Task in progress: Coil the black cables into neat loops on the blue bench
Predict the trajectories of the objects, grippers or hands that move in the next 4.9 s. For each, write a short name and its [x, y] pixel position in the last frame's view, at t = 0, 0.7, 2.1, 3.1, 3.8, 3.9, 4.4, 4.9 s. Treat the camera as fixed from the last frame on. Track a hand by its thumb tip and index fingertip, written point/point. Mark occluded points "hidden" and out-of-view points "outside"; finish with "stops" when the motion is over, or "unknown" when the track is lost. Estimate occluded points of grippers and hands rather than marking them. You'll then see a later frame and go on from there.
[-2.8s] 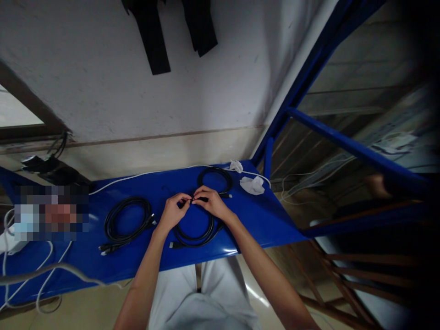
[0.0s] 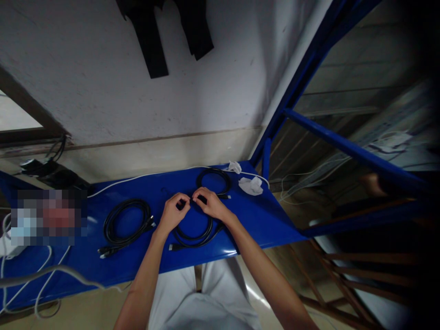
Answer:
large coiled black cable: [194, 225] [193, 226] [192, 226] [128, 227] stops
small coiled black cable: [214, 182] [214, 182] [214, 182] [214, 182] [214, 186] [212, 191] [192, 191] [190, 189]
left hand: [188, 202]/[190, 203] [194, 205]/[193, 202] [192, 205]/[192, 206] [131, 207]/[129, 207] [171, 198]/[174, 188] [170, 198]/[175, 191] [171, 195]/[177, 194] [195, 192]/[193, 188]
right hand: [195, 199]/[194, 200] [193, 200]/[194, 200] [198, 246]/[196, 246] [127, 252]/[127, 250] [217, 202]/[209, 197] [216, 206]/[208, 203] [194, 207]/[187, 205] [196, 195]/[193, 190]

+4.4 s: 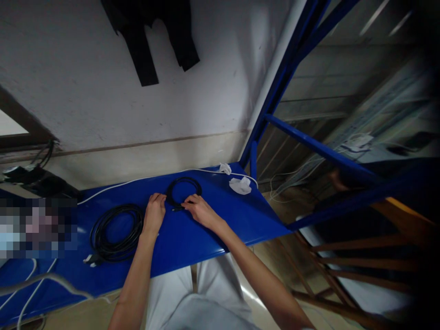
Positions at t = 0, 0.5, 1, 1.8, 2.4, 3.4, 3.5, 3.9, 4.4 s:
left hand: [164, 197]/[169, 196] [187, 194]/[185, 189] [188, 192]/[187, 187] [184, 199]/[184, 186] [187, 206]/[185, 205] [189, 209]/[192, 203] [189, 209]/[193, 202] [184, 212]/[194, 202] [189, 203]/[194, 198]
right hand: [187, 208]/[179, 207] [188, 196]/[186, 192] [188, 196]/[189, 189] [192, 193]/[192, 190] [197, 204]/[196, 203] [194, 205]/[194, 206] [195, 203]/[196, 204] [198, 201]/[199, 202] [199, 202]/[200, 204]

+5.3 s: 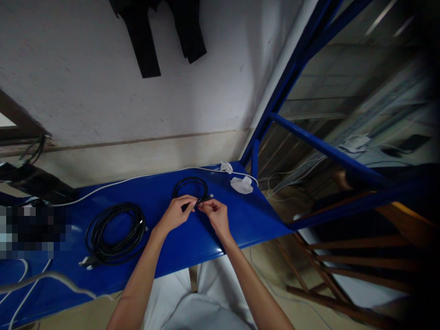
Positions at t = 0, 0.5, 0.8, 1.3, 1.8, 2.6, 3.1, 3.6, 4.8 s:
left hand: [196, 203]/[201, 203] [194, 203]/[198, 204] [194, 205]/[197, 207] [197, 208]/[199, 212] [196, 210]/[197, 211] [194, 208]/[197, 207] [196, 206]/[198, 208] stops

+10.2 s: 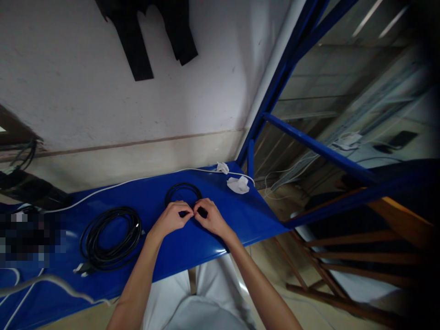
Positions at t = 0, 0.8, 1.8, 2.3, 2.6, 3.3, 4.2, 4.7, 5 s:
small coiled black cable: [184, 201] [183, 206] [188, 215] stops
left hand: [193, 213]/[194, 217] [192, 219]/[195, 221] [184, 198]/[186, 194] [181, 198]/[187, 195] [182, 197]/[188, 194] stops
right hand: [195, 212]/[194, 213] [178, 204]/[178, 204] [189, 187]/[188, 186] [187, 191]/[183, 192] stops

